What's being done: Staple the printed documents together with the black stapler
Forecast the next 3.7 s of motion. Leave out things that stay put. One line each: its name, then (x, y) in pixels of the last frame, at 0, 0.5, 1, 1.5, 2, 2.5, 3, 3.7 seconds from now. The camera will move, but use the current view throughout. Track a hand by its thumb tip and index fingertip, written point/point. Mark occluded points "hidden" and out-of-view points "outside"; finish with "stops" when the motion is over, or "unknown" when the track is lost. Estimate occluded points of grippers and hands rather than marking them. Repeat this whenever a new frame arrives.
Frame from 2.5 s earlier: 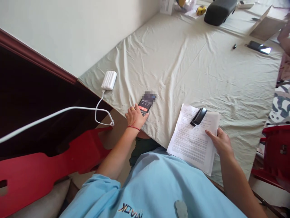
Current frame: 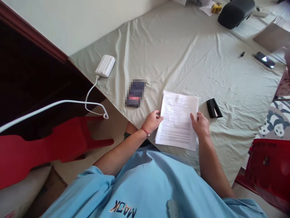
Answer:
stack of printed documents: (178, 120) (171, 119) (171, 119) (173, 118) (175, 119) (173, 120) (177, 117) (174, 120)
left hand: (166, 117)/(162, 113) (154, 118)/(155, 115) (155, 116)/(154, 112) (152, 114)/(156, 112) (154, 116)/(156, 112) (155, 117)/(155, 111) (151, 115)/(153, 112) (155, 116)/(154, 112)
right hand: (191, 114)/(194, 114) (183, 113)/(183, 115) unknown

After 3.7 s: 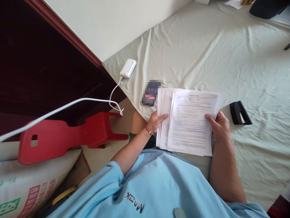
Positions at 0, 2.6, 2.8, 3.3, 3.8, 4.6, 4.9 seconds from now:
stack of printed documents: (188, 122) (189, 122) (189, 122) (200, 93) (186, 112) (182, 140) (182, 134)
left hand: (169, 115)/(168, 111) (165, 110)/(169, 109) (172, 116)/(174, 110) (176, 105)/(179, 99) (174, 104)/(173, 103) (169, 145)/(172, 138) (170, 130)/(173, 121)
right hand: (206, 115)/(208, 114) (207, 114)/(209, 112) (206, 114)/(206, 112) (204, 115)/(206, 108) (202, 113)/(199, 108) (197, 142)/(190, 138) (199, 141)/(195, 135)

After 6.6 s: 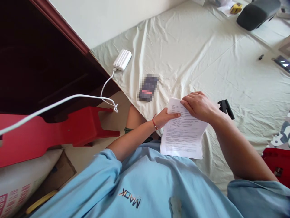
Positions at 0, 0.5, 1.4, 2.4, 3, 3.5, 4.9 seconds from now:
stack of printed documents: (184, 130) (182, 123) (183, 125) (185, 128) (185, 127) (182, 128) (181, 129)
left hand: (182, 115)/(182, 112) (173, 111)/(175, 107) (176, 111)/(175, 106) (178, 112)/(176, 111) (172, 109)/(171, 112) (170, 109)/(168, 110) (171, 111)/(169, 110)
right hand: (184, 100)/(184, 105) (204, 113)/(197, 109) (174, 98)/(171, 98) (170, 101)/(170, 106) (163, 99)/(163, 102) (158, 102)/(158, 105) (159, 102)/(159, 105)

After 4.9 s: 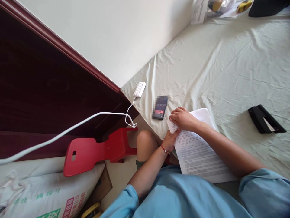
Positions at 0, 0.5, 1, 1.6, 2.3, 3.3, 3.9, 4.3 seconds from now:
stack of printed documents: (198, 148) (198, 146) (188, 133) (190, 140) (192, 145) (218, 116) (221, 152) (201, 135)
left hand: (181, 128)/(182, 126) (179, 128)/(180, 126) (167, 124)/(168, 121) (172, 128)/(173, 125) (173, 129)/(174, 126) (185, 126)/(185, 118) (182, 131)/(185, 128) (180, 134)/(184, 135)
right hand: (169, 120)/(170, 122) (172, 115)/(170, 114) (201, 116)/(192, 116) (195, 118)/(190, 117) (189, 111)/(187, 112) (215, 119)/(209, 114) unknown

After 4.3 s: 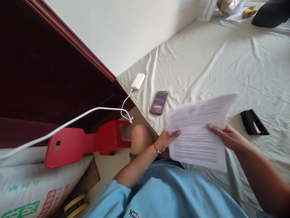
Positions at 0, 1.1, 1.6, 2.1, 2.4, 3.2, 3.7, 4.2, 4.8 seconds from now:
stack of printed documents: (198, 132) (193, 143) (193, 142) (194, 144) (193, 146) (193, 140) (195, 141) (196, 141) (191, 141)
black stapler: (254, 123) (254, 123) (254, 123) (206, 107) (182, 99) (177, 102) (177, 104) (178, 108) (188, 99)
left hand: (180, 130)/(182, 131) (177, 127)/(180, 129) (179, 127)/(178, 129) (181, 127)/(180, 130) (181, 126)/(180, 130) (181, 122)/(180, 125) (179, 122)/(180, 125) (181, 123)/(180, 127) (177, 128)/(177, 131)
right hand: (206, 128)/(200, 130) (186, 110)/(186, 115) (257, 103)/(260, 103) unknown

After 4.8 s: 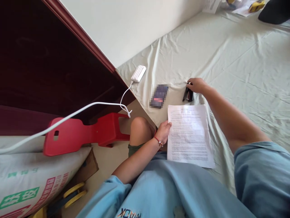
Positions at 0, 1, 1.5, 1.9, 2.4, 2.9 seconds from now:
stack of printed documents: (189, 134) (186, 135) (185, 134) (181, 122) (187, 120) (189, 125)
black stapler: (188, 93) (182, 96) (191, 91) (201, 87) stops
left hand: (176, 122)/(176, 124) (171, 123)/(171, 126) (171, 123)/(171, 125) (165, 117)/(166, 115) (172, 123)/(173, 127) (172, 121)/(173, 123)
right hand: (186, 85)/(186, 83) (180, 98)/(184, 92) unknown

